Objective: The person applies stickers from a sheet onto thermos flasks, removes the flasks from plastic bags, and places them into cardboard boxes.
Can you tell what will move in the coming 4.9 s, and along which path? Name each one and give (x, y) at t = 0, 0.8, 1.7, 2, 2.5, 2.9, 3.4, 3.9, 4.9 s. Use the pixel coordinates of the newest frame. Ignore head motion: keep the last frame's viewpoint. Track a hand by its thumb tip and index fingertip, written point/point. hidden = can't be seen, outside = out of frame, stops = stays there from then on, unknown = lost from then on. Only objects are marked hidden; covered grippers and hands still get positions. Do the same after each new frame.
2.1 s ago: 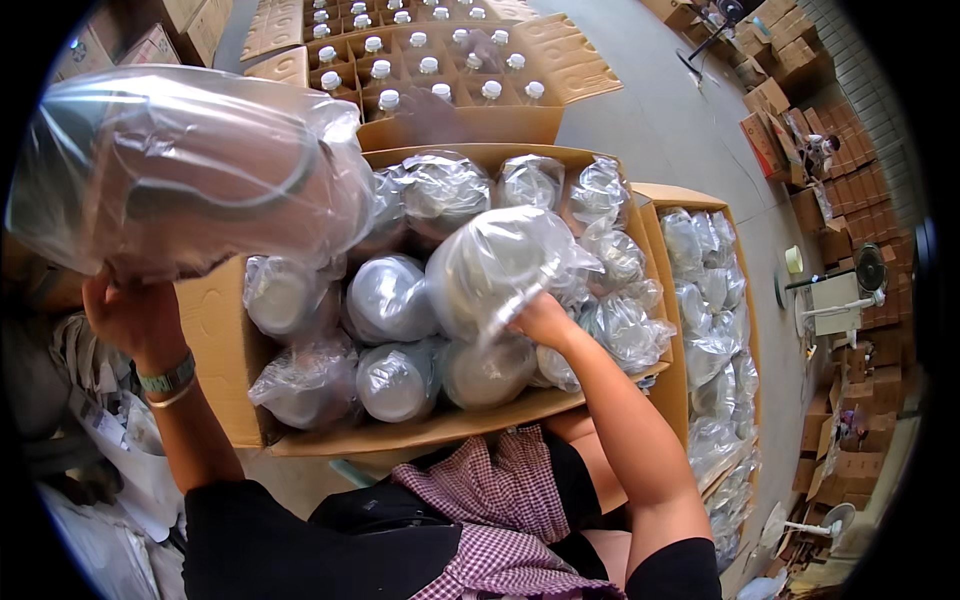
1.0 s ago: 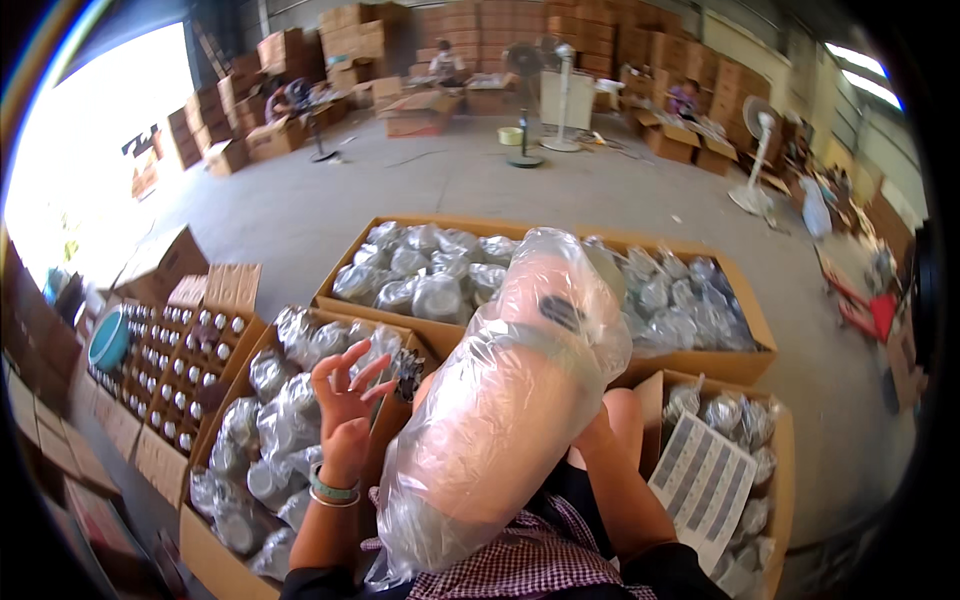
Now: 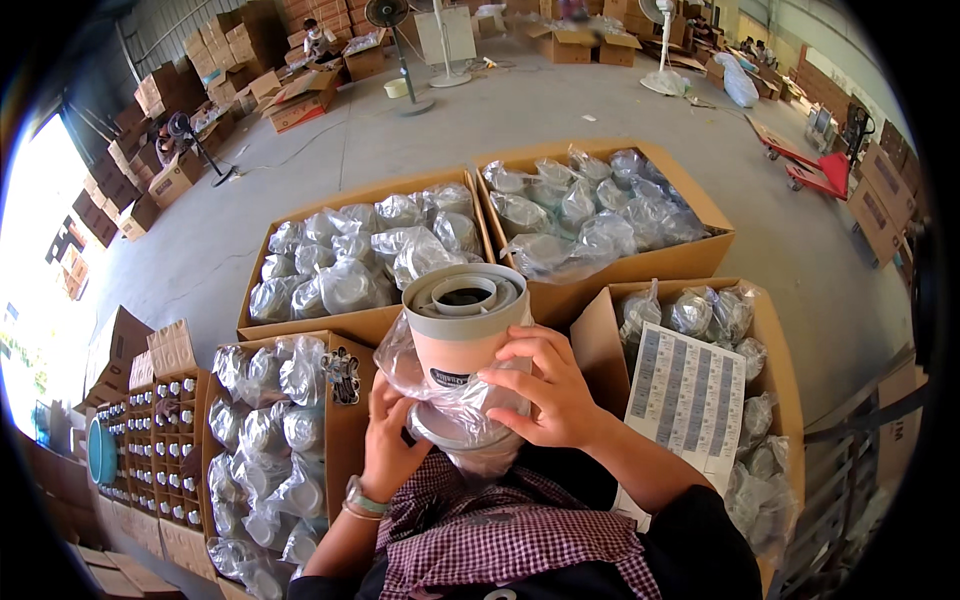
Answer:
pink thermos flask in clear plastic bag: (468, 360) (461, 359) (494, 408) (507, 398) (461, 384) (438, 389) (443, 379) (448, 373) (452, 370)
small blue and white sticker: hidden hidden hidden (482, 379) (455, 379) (440, 377) (442, 375) (439, 373) (460, 366)
black oval brand sticker: (450, 376) hidden hidden (444, 361) (416, 384) (315, 392) (349, 379) (332, 377) (332, 377)
left hand: (424, 430)/(418, 391) (467, 380)/(489, 370) (485, 368)/(468, 315) (467, 423)/(429, 362) (465, 452)/(405, 399) (283, 392)/(279, 387) (350, 369)/(347, 335) (449, 411)/(442, 402) (452, 373)/(437, 353)
right hand: (498, 404)/(491, 370) (502, 425)/(507, 418) (582, 323)/(565, 346) (595, 247)/(559, 277) (469, 379)/(468, 333) (464, 375)/(471, 331) (466, 375)/(475, 331) (465, 381)/(460, 329) (469, 371)/(476, 321)

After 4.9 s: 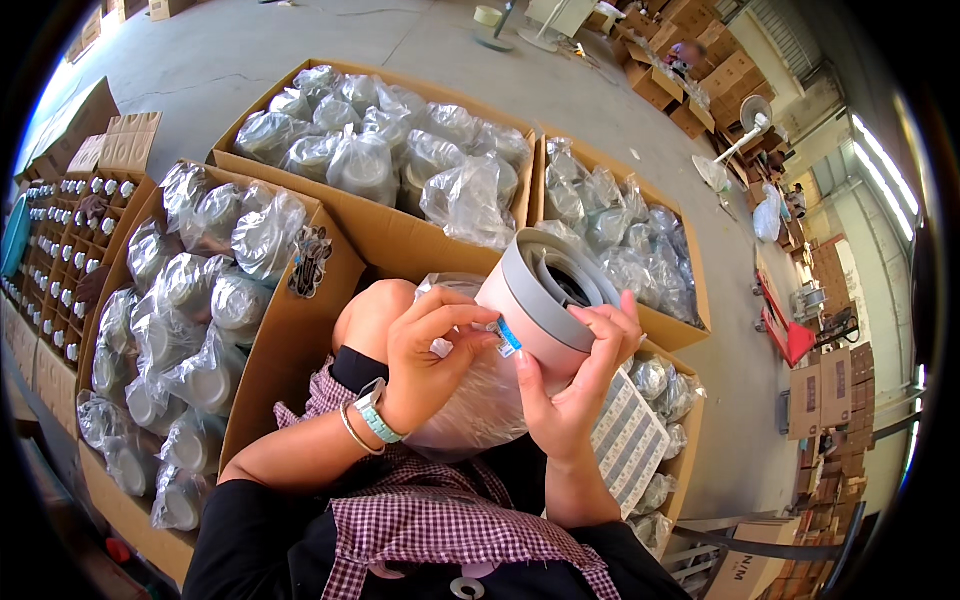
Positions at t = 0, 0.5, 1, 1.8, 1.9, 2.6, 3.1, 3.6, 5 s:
small blue and white sticker: (507, 337) (507, 335) (508, 335) (504, 332) (505, 334) (500, 330) (505, 334) (494, 326) (473, 313)
left hand: (488, 338)/(493, 312) (487, 326)/(496, 312) (489, 328)/(494, 320) (487, 333)/(499, 316) (485, 330)/(498, 311) (489, 359)/(488, 347) (489, 349)/(481, 340) (481, 353)/(484, 346) (458, 323)/(448, 324)

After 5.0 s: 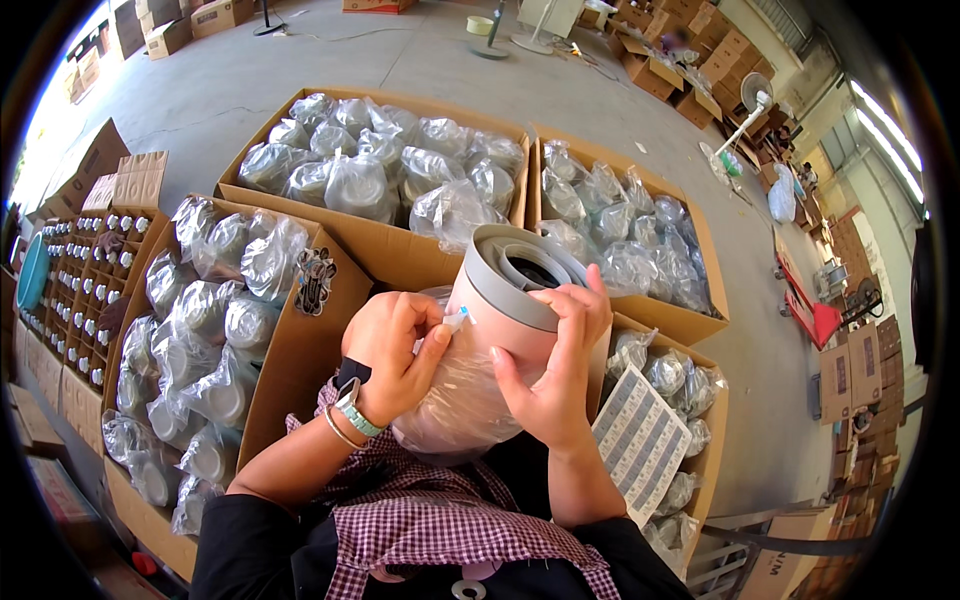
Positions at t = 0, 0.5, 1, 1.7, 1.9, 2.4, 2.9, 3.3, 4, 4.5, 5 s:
sheet of grey and white stickers: (639, 442) (639, 442) (639, 442) (609, 479) (610, 478) (602, 467) (605, 464) (630, 448) stops
grey and white barcode sticker: hidden hidden hidden hidden hidden (588, 500) (636, 482) (635, 452) (489, 357) (462, 309) (484, 294)
left hand: (444, 327)/(434, 329) (311, 250)/(307, 253) (334, 276)/(325, 270) (574, 486)/(569, 471) (571, 494)/(570, 488) (561, 498)/(568, 488) (569, 485)/(572, 476) (625, 453)/(627, 449) (446, 354)/(445, 339) (445, 294)/(447, 300) (474, 283)/(471, 291)
right hand: (504, 349)/(533, 293) (504, 351)/(532, 295) (490, 359)/(553, 299) (591, 511)/(610, 502) (583, 508)/(599, 500) (583, 500)/(587, 497) (647, 490)/(646, 487) (615, 470)/(633, 461) (511, 390)/(534, 389) (469, 327)/(495, 333) (487, 308)/(512, 322)

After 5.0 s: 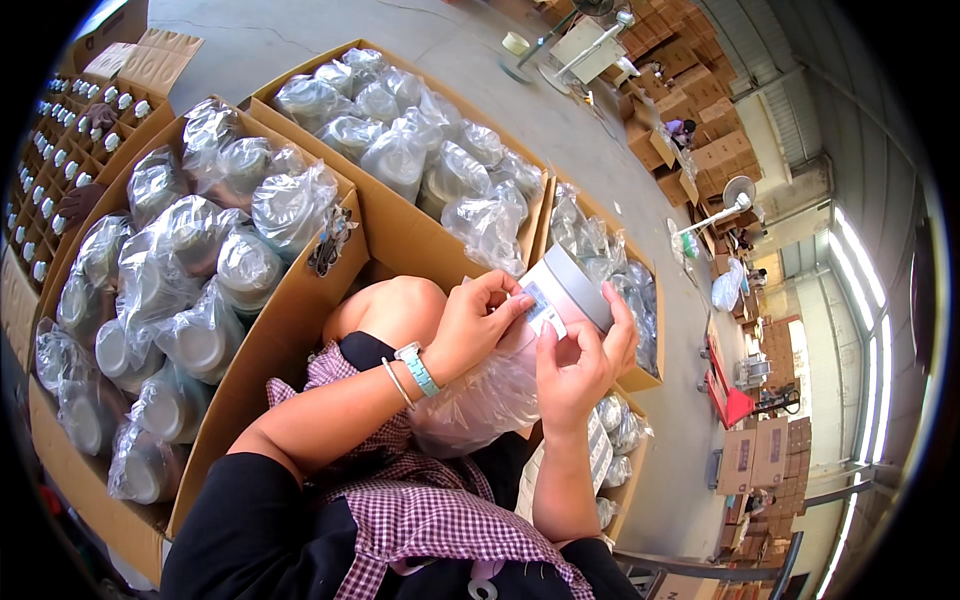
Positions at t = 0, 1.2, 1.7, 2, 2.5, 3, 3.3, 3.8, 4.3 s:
pink thermos flask in clear plastic bag: (518, 348) (524, 349) (517, 349) (524, 351) (545, 361) (482, 443) (394, 428) (413, 372) (527, 193)
grey and white barcode sticker: (540, 312) (545, 311) (543, 325) (549, 335) (560, 353) hidden hidden hidden hidden
left hand: (528, 299)/(520, 305) (539, 300)/(514, 271) (519, 294)/(511, 280) (524, 297)/(520, 287) (492, 362)/(488, 343) (599, 533)/(623, 414) (401, 397)/(403, 315) (189, 327)/(218, 332) (413, 126)/(398, 140)
right hand: (548, 325)/(565, 342) (559, 318)/(609, 311) (555, 331)/(599, 301) (569, 338)/(609, 311) (621, 405)/(630, 354) (616, 470)/(619, 461) (391, 429)/(376, 425) (501, 435)/(458, 423) (556, 256)/(552, 247)

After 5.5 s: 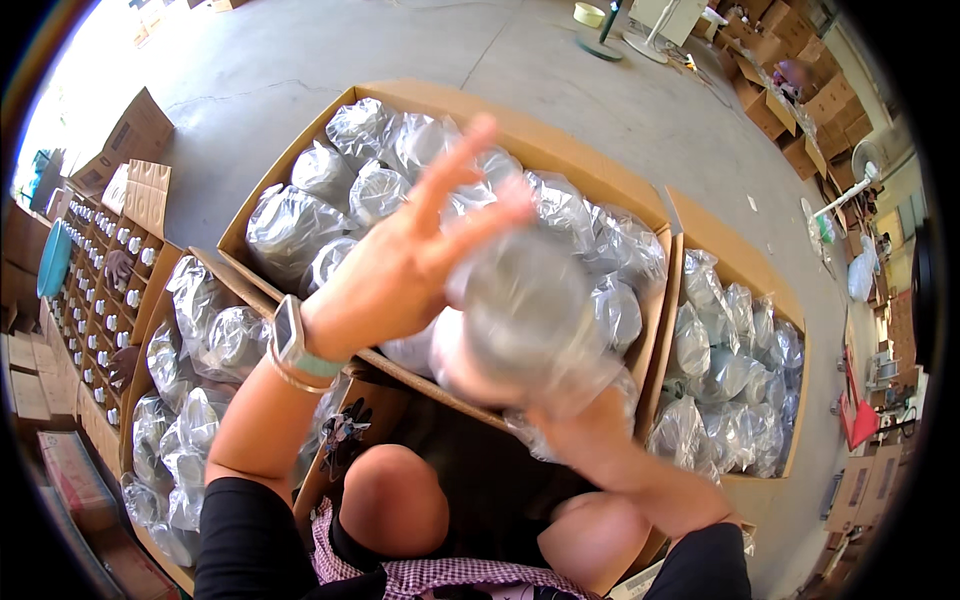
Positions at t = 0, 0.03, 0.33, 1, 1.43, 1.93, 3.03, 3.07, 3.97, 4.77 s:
pink thermos flask in clear plastic bag: (513, 322) (504, 357) (521, 396) (507, 366) (504, 358) (488, 344) stops
white thermos flask in clear plastic bag: (413, 345) (413, 345) (413, 345) (413, 345) (413, 345) (412, 330) outside outside outside outside
left hand: (469, 272)/(517, 183) (467, 282)/(540, 223) (472, 410)/(562, 353) (505, 404)/(539, 353) (471, 364)/(531, 326) (430, 326)/(436, 306) outside/(532, 564) outside/(546, 583) outside/(445, 595) outside
right hand: (544, 391)/(547, 368) (530, 397)/(535, 368) (520, 421)/(520, 389) (526, 421)/(551, 394) (449, 410)/(449, 393) (412, 359)/(415, 358) (560, 595)/(584, 573) outside/(607, 586) outside outside

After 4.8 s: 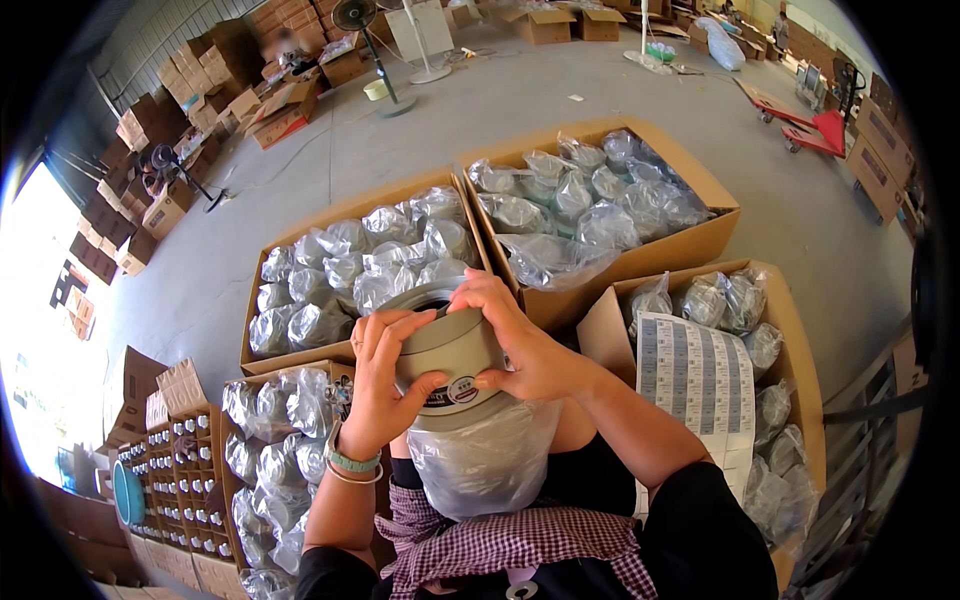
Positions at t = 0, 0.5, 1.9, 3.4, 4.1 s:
white thermos flask in clear plastic bag: (462, 393) (463, 391) (454, 397) (454, 413) (444, 421)
black oval brand sticker: (450, 393) (449, 394) (338, 382) (323, 412) (323, 412)
left hand: (450, 378)/(426, 317) (453, 379)/(426, 321) (333, 375)/(327, 371) (507, 503)/(480, 478) (441, 425)/(443, 414)
right hand: (480, 375)/(452, 307) (479, 380)/(455, 310) (486, 413)/(471, 307) (484, 398)/(474, 335) (463, 432)/(470, 339)

